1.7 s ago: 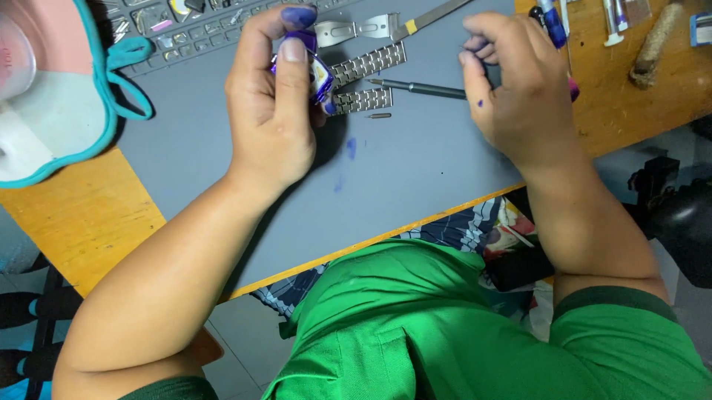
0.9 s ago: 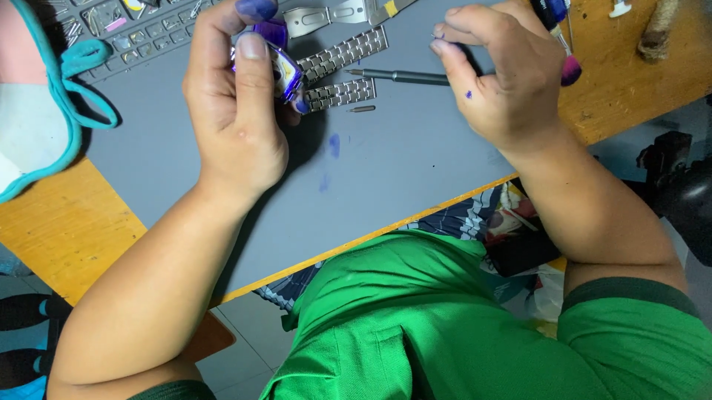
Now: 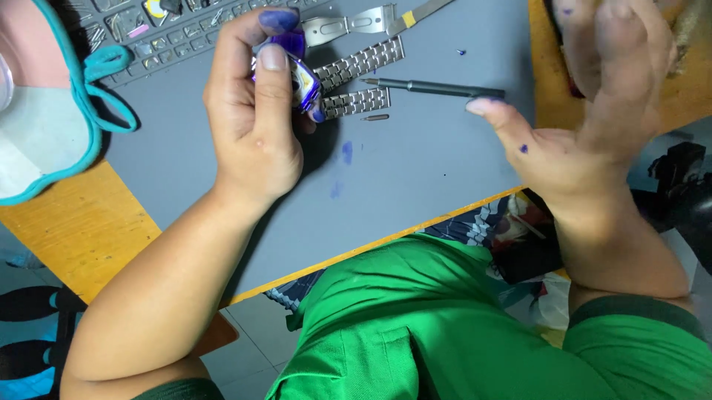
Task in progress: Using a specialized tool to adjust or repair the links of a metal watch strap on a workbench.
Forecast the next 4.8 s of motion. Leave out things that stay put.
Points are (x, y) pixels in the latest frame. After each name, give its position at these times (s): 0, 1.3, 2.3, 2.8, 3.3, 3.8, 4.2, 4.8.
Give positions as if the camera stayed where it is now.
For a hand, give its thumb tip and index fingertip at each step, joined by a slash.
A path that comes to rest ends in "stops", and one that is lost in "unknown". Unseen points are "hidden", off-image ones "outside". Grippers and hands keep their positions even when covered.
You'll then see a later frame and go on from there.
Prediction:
purple-stained watch case: (294, 80) (301, 84) (309, 77) (308, 75) (312, 79) stops
left hand: (274, 54)/(291, 29) (282, 55)/(295, 30) (290, 45)/(293, 31) stops
right hand: (471, 105)/(603, 21) (540, 47)/(579, 15) (688, 108)/outside (574, 68)/(608, 45) (576, 59)/(580, 60) (564, 40)/(576, 45) (556, 39)/(571, 46) (560, 35)/(577, 56)

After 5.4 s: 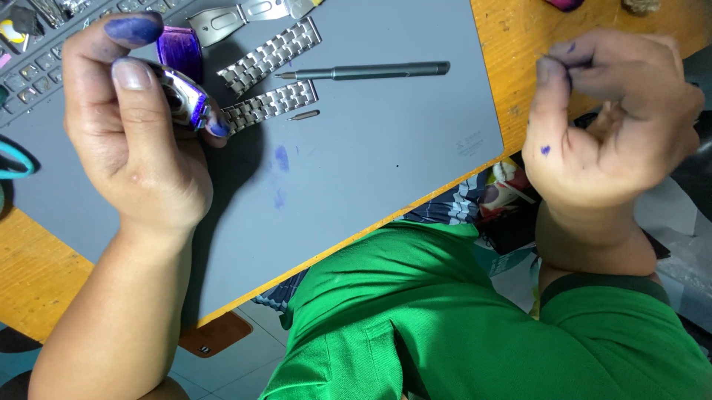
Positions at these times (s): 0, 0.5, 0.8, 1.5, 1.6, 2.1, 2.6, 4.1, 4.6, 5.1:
purple-stained watch case: (180, 97) (180, 103) (186, 104) (177, 111) (177, 115) (174, 114) (180, 114) (180, 110) (169, 119) (178, 120)
left hand: (130, 69)/(154, 41) (131, 74)/(155, 45) (138, 75)/(161, 48) (126, 85)/(163, 60) (127, 88)/(163, 63) (121, 88)/(165, 65) (127, 85)/(164, 60) (129, 83)/(162, 55) (126, 88)/(158, 59) (134, 93)/(170, 64)
right hand: (551, 48)/(576, 77) (595, 62)/(620, 37) (500, 16)/(518, 26) (474, 18)/(489, 40) (446, 16)/(463, 27) (438, 17)/(441, 31) (501, 7)/(511, 21) outside/(520, 21) (500, 9)/(507, 12) (514, 8)/outside

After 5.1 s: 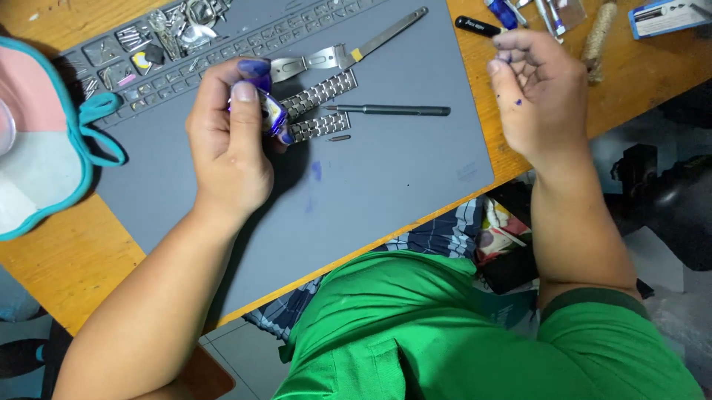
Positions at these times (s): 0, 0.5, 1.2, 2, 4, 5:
right hand: (495, 62)/(495, 43) (505, 63)/(498, 71) (501, 71)/(505, 76) (513, 86)/(555, 85) (452, 47)/(465, 63) (466, 90)/(564, 39)

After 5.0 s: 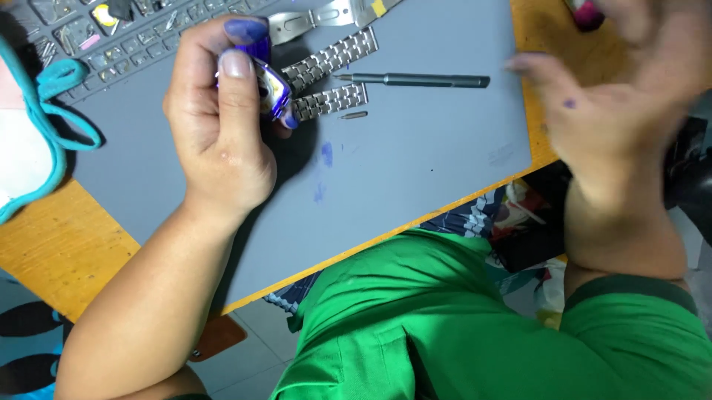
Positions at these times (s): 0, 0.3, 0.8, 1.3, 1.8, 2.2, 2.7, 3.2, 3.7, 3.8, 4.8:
purple-stained watch case: (263, 87) (265, 85) (259, 91) (267, 93) (266, 86) (268, 88) (262, 87) (256, 90) (217, 67) (226, 63) (220, 71)
tiny watch crown with stem: hidden hidden hidden hidden (501, 50) (499, 57) (488, 45) (447, 39) stops
left hand: (237, 55)/(259, 38) (239, 54)/(262, 37) (232, 60)/(258, 42) (236, 61)/(264, 45) (238, 55)/(262, 42) (236, 57)/(263, 43) (230, 58)/(258, 43) (229, 62)/(253, 43) (153, 62)/(217, 59) (182, 62)/(233, 62) (214, 76)/(221, 34)

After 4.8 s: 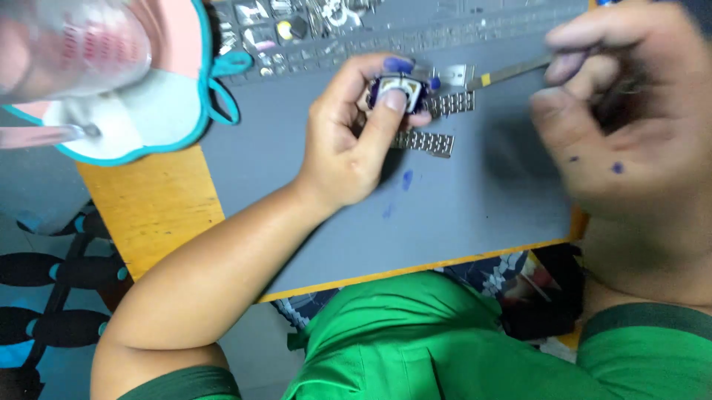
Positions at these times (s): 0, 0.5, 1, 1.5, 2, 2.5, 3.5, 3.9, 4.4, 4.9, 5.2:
purple-stained watch case: (397, 94) (397, 109) (403, 98) (399, 92) (396, 88) (395, 83) (414, 107) (417, 111) (418, 112) (415, 106) (410, 88)
gray precision screwdriver: hidden hidden hidden (581, 56) (567, 16) (642, 8) (571, 110) (572, 89) (563, 82) (554, 106) (525, 134)
white plastic watch spacer ring: (398, 92) (397, 107) (403, 98) (399, 92) (397, 88) (395, 83) (415, 107) (418, 111) (418, 112) (413, 111) (413, 107)
left hand: (397, 96)/(406, 70) (400, 108)/(408, 88) (407, 103)/(413, 83) (402, 97)/(406, 72) (400, 92)/(403, 66) (398, 91)/(400, 59) (418, 111)/(426, 85) (420, 117)/(430, 91) (423, 119)/(432, 92) (420, 120)/(429, 84) (401, 109)/(413, 67)

